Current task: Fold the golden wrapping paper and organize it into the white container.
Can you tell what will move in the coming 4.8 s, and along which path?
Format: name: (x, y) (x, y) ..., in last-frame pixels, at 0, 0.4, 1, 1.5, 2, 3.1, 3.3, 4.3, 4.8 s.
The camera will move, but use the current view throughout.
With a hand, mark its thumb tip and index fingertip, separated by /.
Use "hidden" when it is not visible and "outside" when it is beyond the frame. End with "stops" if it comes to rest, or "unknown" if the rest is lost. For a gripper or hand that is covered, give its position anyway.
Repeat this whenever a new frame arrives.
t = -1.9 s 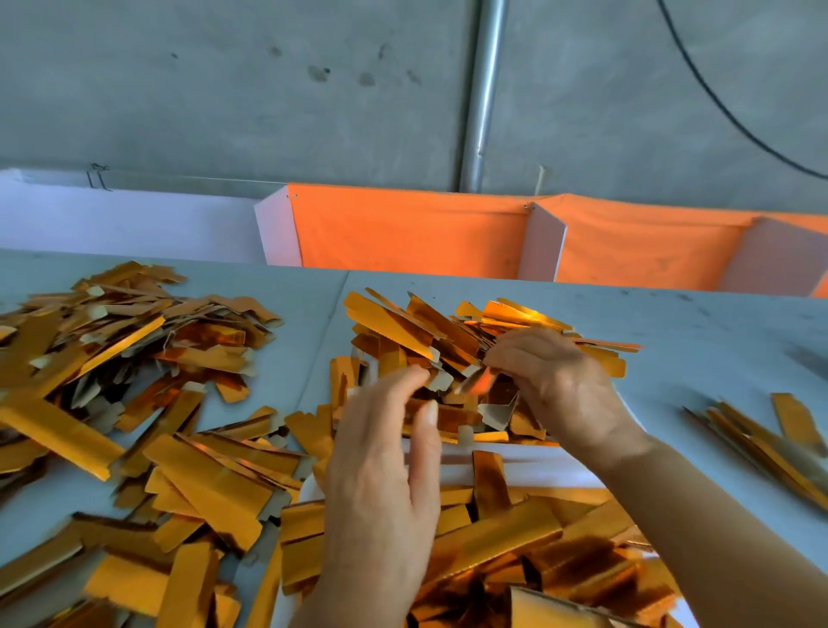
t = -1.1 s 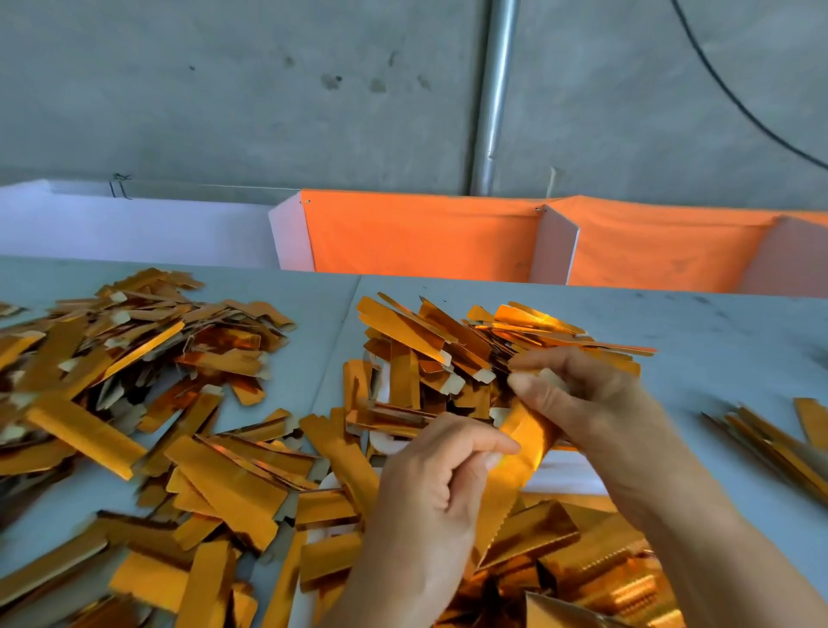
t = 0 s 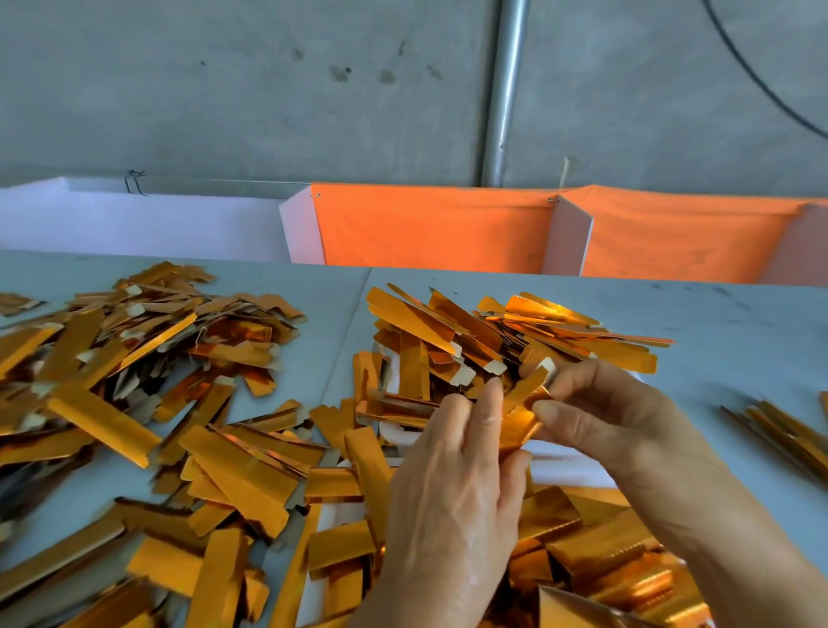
golden paper sleeve: (520, 408) (517, 409) (525, 430) (531, 426) (533, 424) (518, 439) (511, 447) (510, 454) (505, 433)
left hand: (537, 473)/(496, 391) (529, 476)/(494, 403) (532, 495)/(502, 422) (530, 492)/(505, 416) (544, 486)/(534, 396) (559, 460)/(542, 407) (552, 465)/(530, 397) (547, 468)/(535, 423) (528, 485)/(508, 417)
right hand: (541, 412)/(538, 407) (542, 420)/(538, 405) (550, 429)/(554, 427) (536, 433)/(515, 444) (538, 430)/(517, 444) (539, 440)/(523, 396) (541, 446)/(526, 403) (549, 438)/(550, 434) (514, 446)/(502, 446)

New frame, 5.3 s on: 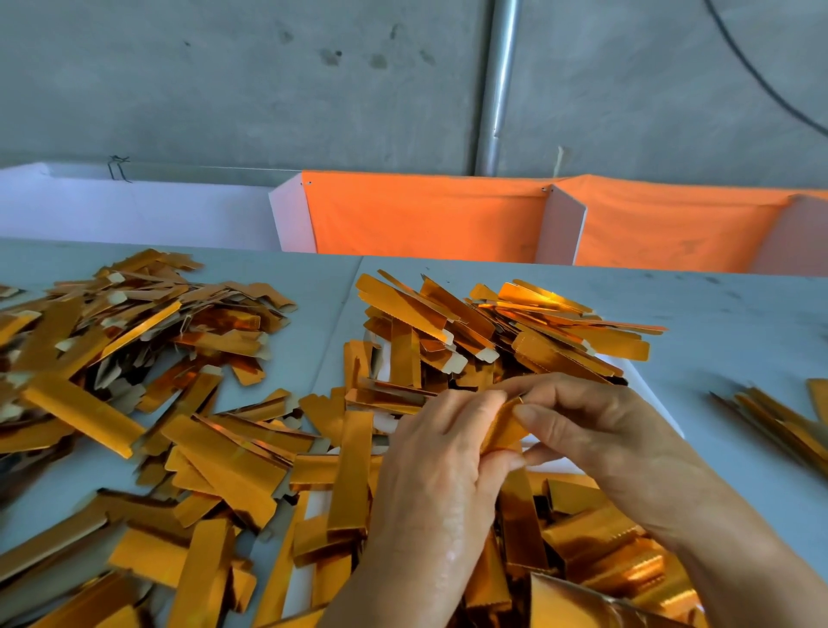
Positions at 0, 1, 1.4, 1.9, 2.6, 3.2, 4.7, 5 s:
golden paper sleeve: (505, 427) (505, 424) (513, 440) (500, 436) (503, 446) (503, 441) (509, 448) (518, 444)
left hand: (535, 457)/(512, 387) (534, 441)/(524, 377) (535, 458)/(536, 395) (528, 454)/(527, 390) (533, 462)/(530, 394) (527, 462)/(530, 398) (529, 469)/(532, 390) (541, 471)/(538, 391)
right hand: (519, 412)/(501, 431) (554, 407)/(540, 394) (570, 428)/(542, 425) (546, 422)/(534, 405) (531, 448)/(539, 437) (564, 430)/(522, 413) (530, 450)/(519, 429) (557, 440)/(529, 418)

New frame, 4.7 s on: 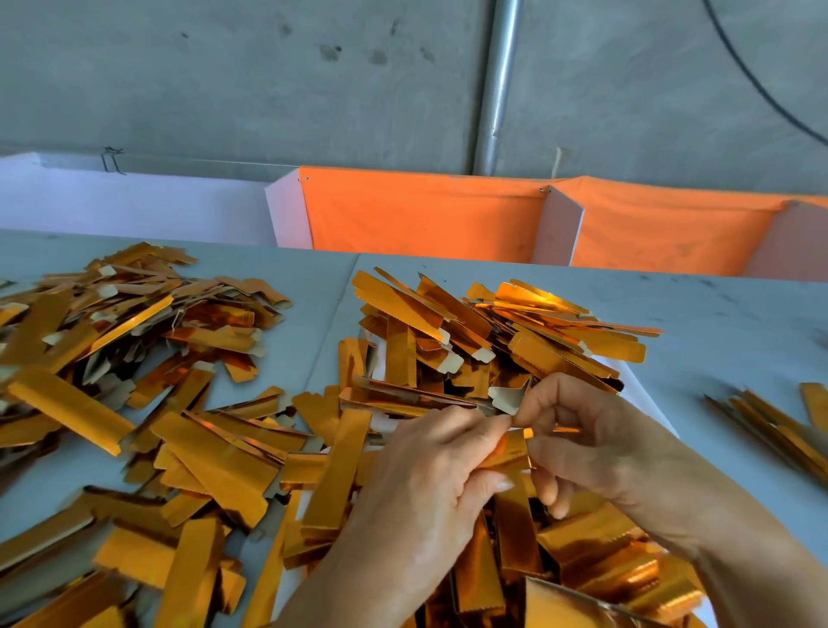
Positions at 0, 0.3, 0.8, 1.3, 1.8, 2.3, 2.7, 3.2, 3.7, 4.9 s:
golden paper sleeve: (505, 449) (515, 446) (513, 438) (521, 442) (468, 394) (523, 440) (513, 451) (510, 427) (500, 429) (500, 424)
left hand: (525, 471)/(529, 391) (537, 473)/(535, 392) (546, 462)/(544, 390) (542, 471)/(557, 397) (513, 416)/(458, 361) (581, 442)/(551, 376) (498, 424)/(544, 395) (562, 473)/(525, 355) (520, 449)/(517, 386) (504, 441)/(518, 370)
right hand: (526, 452)/(515, 430) (554, 442)/(526, 420) (558, 452)/(529, 426) (555, 439)/(490, 434) (486, 500)/(498, 453) (515, 410)/(512, 383) (569, 374)/(515, 353) (555, 387)/(545, 396) (550, 410)/(520, 397) (540, 426)/(529, 412)

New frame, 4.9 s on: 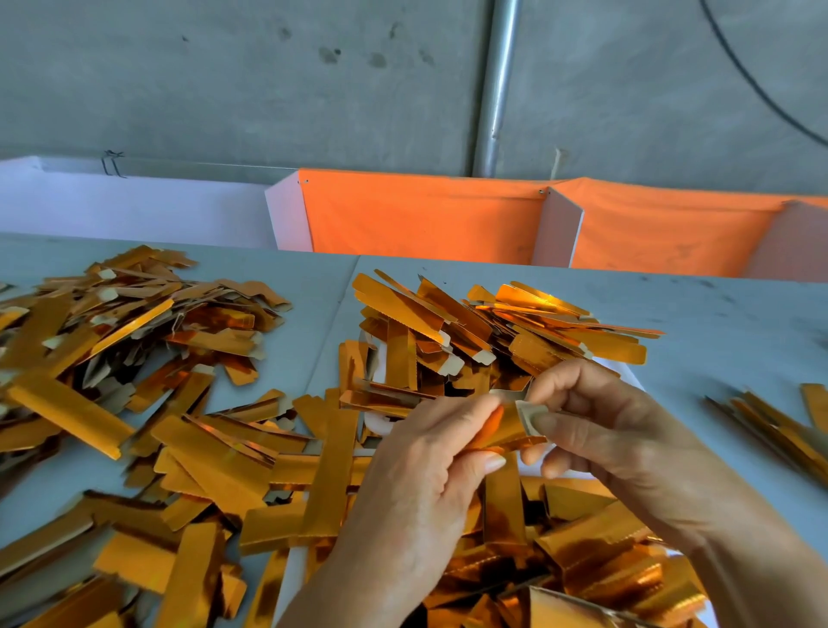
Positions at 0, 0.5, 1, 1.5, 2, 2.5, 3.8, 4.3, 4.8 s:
golden paper sleeve: (502, 427) (501, 425) (501, 432) (507, 436) (499, 438) (509, 442) (508, 479) (511, 575) (511, 575)
golden paper sleeve: (536, 351) (536, 351) (536, 351) (536, 351) (536, 351) (536, 351) (536, 351) (536, 351) (565, 374)
left hand: (506, 445)/(520, 374) (502, 443)/(512, 369) (508, 449)/(523, 375) (518, 456)/(526, 371) (526, 466)/(532, 407) (529, 463)/(538, 411) (564, 509)/(534, 431) (509, 437)/(508, 401) (579, 510)/(552, 482)
right hand: (542, 429)/(531, 416) (538, 443)/(526, 405) (540, 439)/(529, 418) (548, 413)/(526, 409) (545, 439)/(531, 416) (517, 422)/(528, 412) (550, 469)/(531, 451) (538, 509)/(534, 500) (608, 391)/(596, 390)

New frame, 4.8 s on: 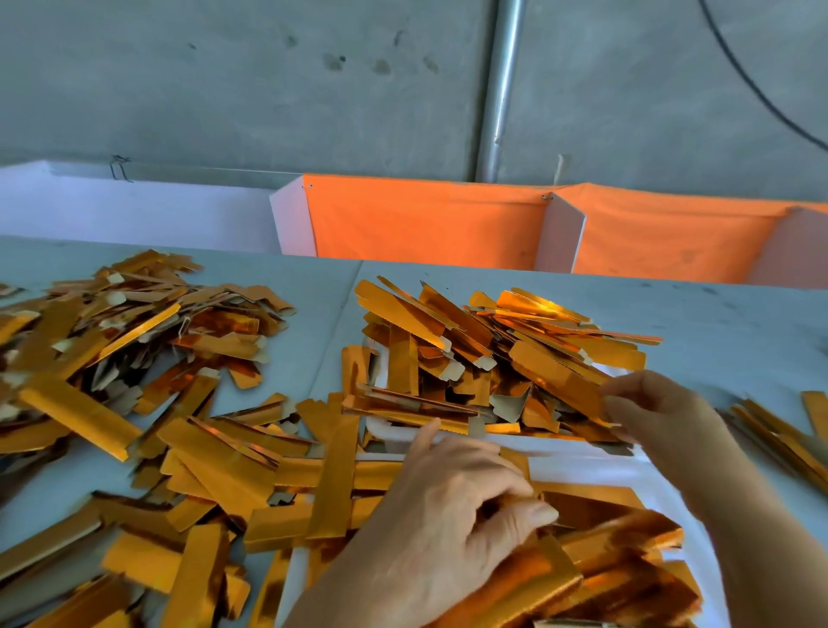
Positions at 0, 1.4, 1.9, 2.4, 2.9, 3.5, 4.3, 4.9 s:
golden paper sleeve: (564, 381) (477, 417) (502, 427) (505, 405) (503, 423) (499, 431) (518, 420) (516, 423)
left hand: (574, 514)/(550, 487) (435, 421)/(482, 385) (449, 419)/(502, 385) (496, 447)/(499, 376) (507, 444)/(511, 403) (514, 447)/(489, 447) (497, 426)/(505, 399) (536, 461)/(505, 392)
right hand: (607, 398)/(595, 396) (493, 401)/(472, 384) (524, 402)/(515, 350) (548, 392)/(535, 337) (528, 401)/(516, 382) (530, 391)/(515, 415) (563, 390)/(528, 404) (556, 412)/(528, 400)

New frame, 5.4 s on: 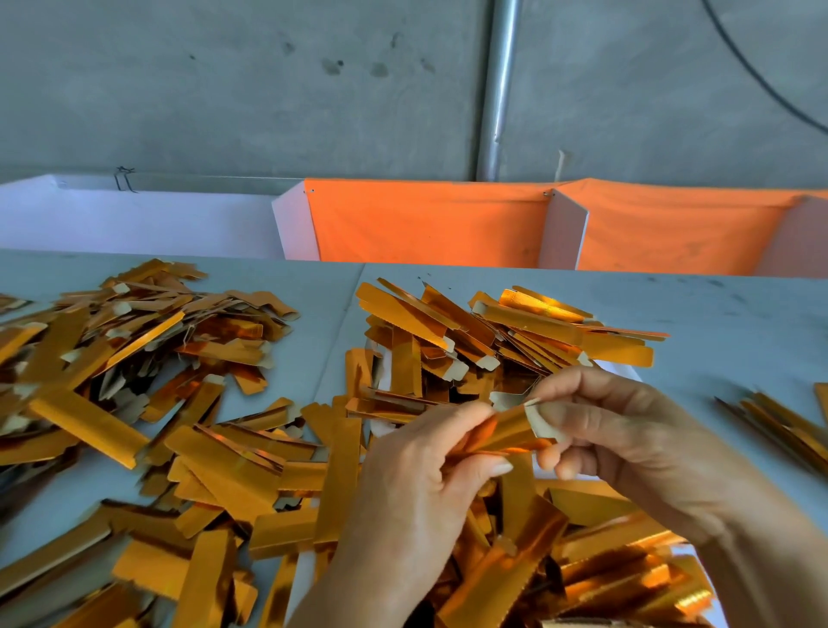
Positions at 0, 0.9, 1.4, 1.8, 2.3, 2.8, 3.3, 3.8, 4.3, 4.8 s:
golden paper sleeve: (502, 433) (492, 424) (491, 435) (506, 418) (503, 428) (507, 427) (510, 408) (512, 405) (512, 404) (516, 400)
left hand: (519, 453)/(510, 395) (513, 464)/(496, 369) (526, 471)/(508, 398) (507, 437)/(507, 388) (514, 459)/(488, 415) (516, 446)/(498, 428) (527, 450)/(498, 422) (544, 460)/(497, 350) (537, 460)/(515, 356) (544, 459)/(520, 354)
right hand: (550, 415)/(532, 411) (535, 439)/(492, 418) (508, 448)/(476, 420) (548, 421)/(513, 407) (558, 420)/(555, 415) (568, 412)/(565, 417) (572, 421)/(551, 400) (573, 428)/(557, 404) (557, 401)/(542, 402) (552, 413)/(533, 422)

